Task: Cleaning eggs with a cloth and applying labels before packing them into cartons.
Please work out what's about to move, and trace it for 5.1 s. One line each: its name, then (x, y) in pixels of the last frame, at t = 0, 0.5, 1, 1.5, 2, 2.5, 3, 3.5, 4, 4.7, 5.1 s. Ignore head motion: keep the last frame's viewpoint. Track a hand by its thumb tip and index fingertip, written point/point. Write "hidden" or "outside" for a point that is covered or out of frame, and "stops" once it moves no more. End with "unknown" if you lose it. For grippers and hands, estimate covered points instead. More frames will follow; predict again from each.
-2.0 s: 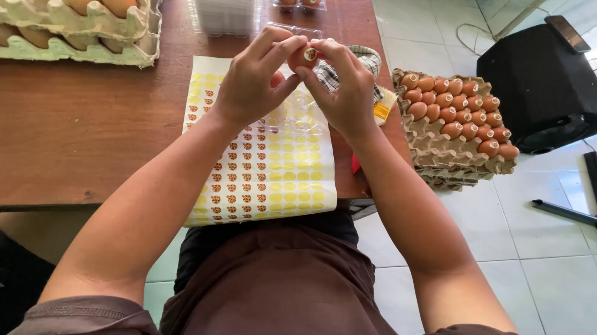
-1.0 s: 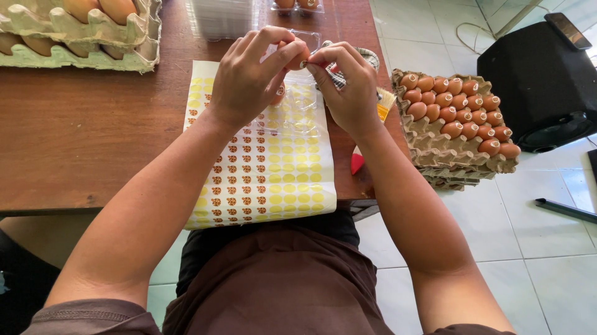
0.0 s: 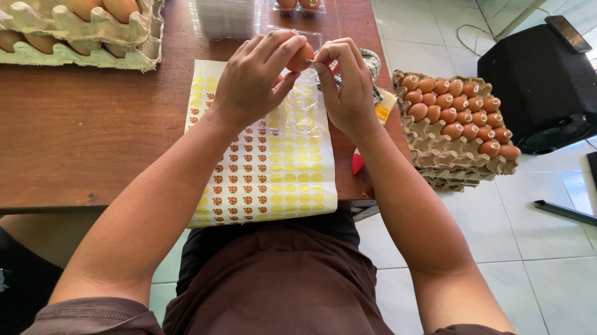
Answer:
brown egg with sticker: (298, 54) (296, 54) (296, 60) (295, 62) (297, 66) (304, 70) (308, 71) (305, 71) (309, 74) stops
left hand: (295, 68)/(303, 41) (296, 70)/(305, 38) (288, 75)/(310, 39) (287, 77)/(311, 42) (291, 78)/(311, 46) (300, 81)/(317, 50) (306, 84)/(320, 52) (306, 83)/(316, 49) (307, 88)/(320, 56) (305, 90)/(321, 60) (314, 94)/(316, 47)
right hand: (318, 60)/(319, 63) (310, 65)/(314, 66) (308, 68)/(313, 64) (308, 73)/(322, 57) (306, 75)/(323, 60) (308, 78)/(311, 58) (307, 79)/(312, 58) (318, 73)/(312, 52) (308, 81)/(314, 60) (307, 82)/(314, 65) (329, 61)/(318, 63)

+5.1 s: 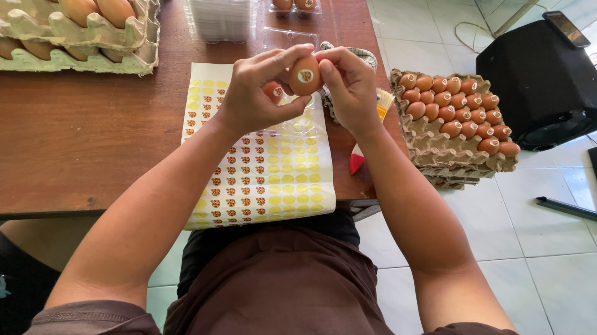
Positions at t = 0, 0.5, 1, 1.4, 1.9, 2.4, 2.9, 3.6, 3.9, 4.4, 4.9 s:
brown egg with sticker: (304, 75) (299, 74) (297, 60) (281, 52) (281, 52) (278, 45) (302, 67) (303, 70) (286, 58) (290, 54) (311, 82)
checkered cloth: (364, 61) (364, 61) (338, 53) (303, 70) (306, 72) (304, 71) (322, 66) (321, 72) (309, 76) (315, 78) (331, 77)
left hand: (309, 95)/(310, 48) (304, 91)/(307, 49) (304, 78)/(298, 35) (290, 70)/(281, 25) (294, 72)/(280, 26) (296, 67)/(275, 22) (311, 85)/(302, 43) (313, 94)/(300, 48) (296, 74)/(285, 35) (302, 75)/(283, 36) (318, 103)/(310, 65)
right hand: (324, 62)/(313, 64) (331, 62)/(352, 39) (344, 54)/(355, 32) (305, 73)/(304, 46) (308, 73)/(307, 48) (303, 73)/(304, 46) (313, 65)/(319, 36) (306, 73)/(317, 44) (308, 75)/(308, 50) (312, 68)/(315, 36) (319, 64)/(330, 34)

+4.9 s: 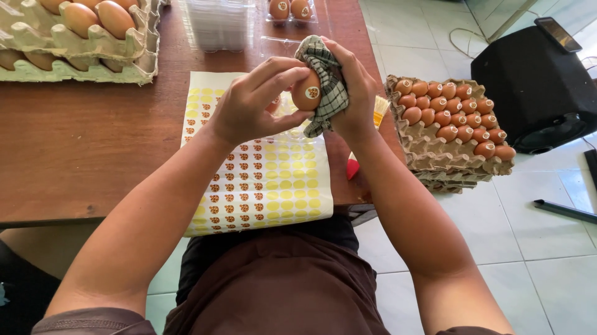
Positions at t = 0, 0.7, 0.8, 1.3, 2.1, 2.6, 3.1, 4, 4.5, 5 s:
brown egg with sticker: (307, 90) (300, 80) (295, 70) (280, 54) (285, 76) (288, 87) (289, 60) (305, 75) stops
checkered cloth: (326, 86) (321, 90) (314, 94) (306, 102) (295, 79) (312, 105) (325, 101) stops
left hand: (314, 110)/(305, 74) (309, 100)/(300, 61) (305, 91)/(294, 52) (295, 71)/(277, 33) (274, 75)/(291, 40) (297, 95)/(299, 50) (301, 86)/(286, 38) (313, 100)/(300, 53) (312, 97)/(299, 56) (309, 97)/(298, 52)
right hand: (315, 73)/(325, 43) (307, 79)/(320, 42) (306, 80)/(314, 44) (293, 94)/(299, 57) (280, 95)/(275, 75) (301, 92)/(293, 76) (332, 72)/(314, 61) (326, 66)/(318, 48) (324, 68)/(314, 51) (323, 66)/(313, 53)

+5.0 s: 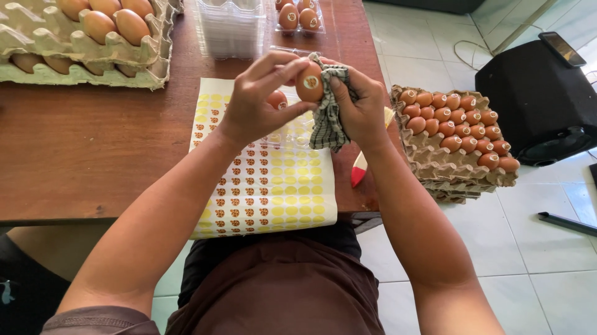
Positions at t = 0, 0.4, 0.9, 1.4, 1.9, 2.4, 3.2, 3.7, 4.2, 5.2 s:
brown egg with sticker: (310, 82) (302, 68) (292, 59) (308, 76) (309, 84) (318, 89) (308, 72) (298, 70) (312, 83) (310, 74)
checkered cloth: (329, 109) (317, 121) (320, 113) (329, 104) (328, 111) (333, 115) (323, 90) (309, 101) (322, 102) (332, 100)
left hand: (317, 105)/(308, 62) (310, 92)/(295, 44) (306, 80)/(284, 38) (315, 91)/(305, 61) (316, 96)/(314, 68) (324, 104)/(318, 70) (317, 93)/(302, 48) (309, 87)/(296, 44) (319, 99)/(309, 61) (315, 90)/(310, 51)
right hand: (331, 77)/(322, 63) (318, 88)/(319, 98) (319, 85)/(315, 72) (338, 68)/(330, 56) (326, 79)/(319, 63) (336, 87)/(318, 63) (335, 76)/(330, 46) (320, 93)/(313, 62) (335, 86)/(326, 57) (358, 67)/(331, 61)

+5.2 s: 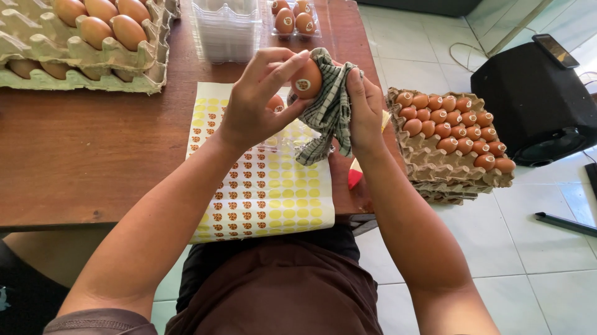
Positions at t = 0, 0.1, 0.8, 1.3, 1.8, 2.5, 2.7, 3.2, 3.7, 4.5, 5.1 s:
brown egg with sticker: (306, 78) (306, 79) (308, 71) (286, 64) (294, 82) (300, 102) (298, 107) (301, 109) stops
checkered cloth: (328, 104) (330, 107) (342, 102) (340, 88) (331, 88) stops
brown egg with sticker: (448, 144) (448, 144) (448, 144) (448, 144) (448, 144) (448, 144) (448, 144) (448, 144) (448, 144) (448, 144) (457, 136)
left hand: (312, 94)/(306, 56) (313, 97)/(304, 60) (314, 95)/(299, 51) (289, 79)/(280, 35) (305, 96)/(295, 52) (280, 115)/(276, 84) (274, 113)/(274, 97) (269, 113)/(276, 97) (271, 114)/(278, 96) (271, 114)/(277, 96) (273, 106)/(273, 88)
right hand: (354, 71)/(327, 65) (352, 69)/(329, 82) (366, 55)/(341, 70) (365, 43)/(368, 37) (294, 96)/(297, 63) (296, 115)/(299, 90) (294, 121)/(299, 97) (298, 122)/(303, 101) (424, 91)/(425, 73) (437, 144)/(457, 147) (447, 138)/(466, 137)

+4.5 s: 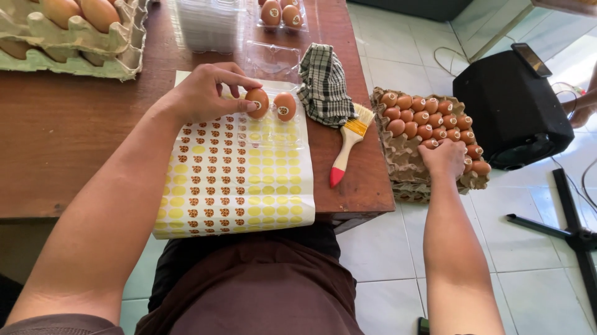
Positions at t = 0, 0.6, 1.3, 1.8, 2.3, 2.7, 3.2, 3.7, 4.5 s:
brown egg with sticker: (429, 145) (438, 138) (434, 143) (429, 146) (429, 146) (429, 146) (431, 147) (445, 78) (392, 67)
right hand: (419, 145)/(438, 149) (428, 139)/(447, 139) (422, 140)/(441, 138) (420, 144)/(434, 145) (421, 144)/(436, 146) (419, 146)/(433, 147) (421, 144)/(433, 146) (446, 75)/(450, 74) (384, 65)/(399, 59)

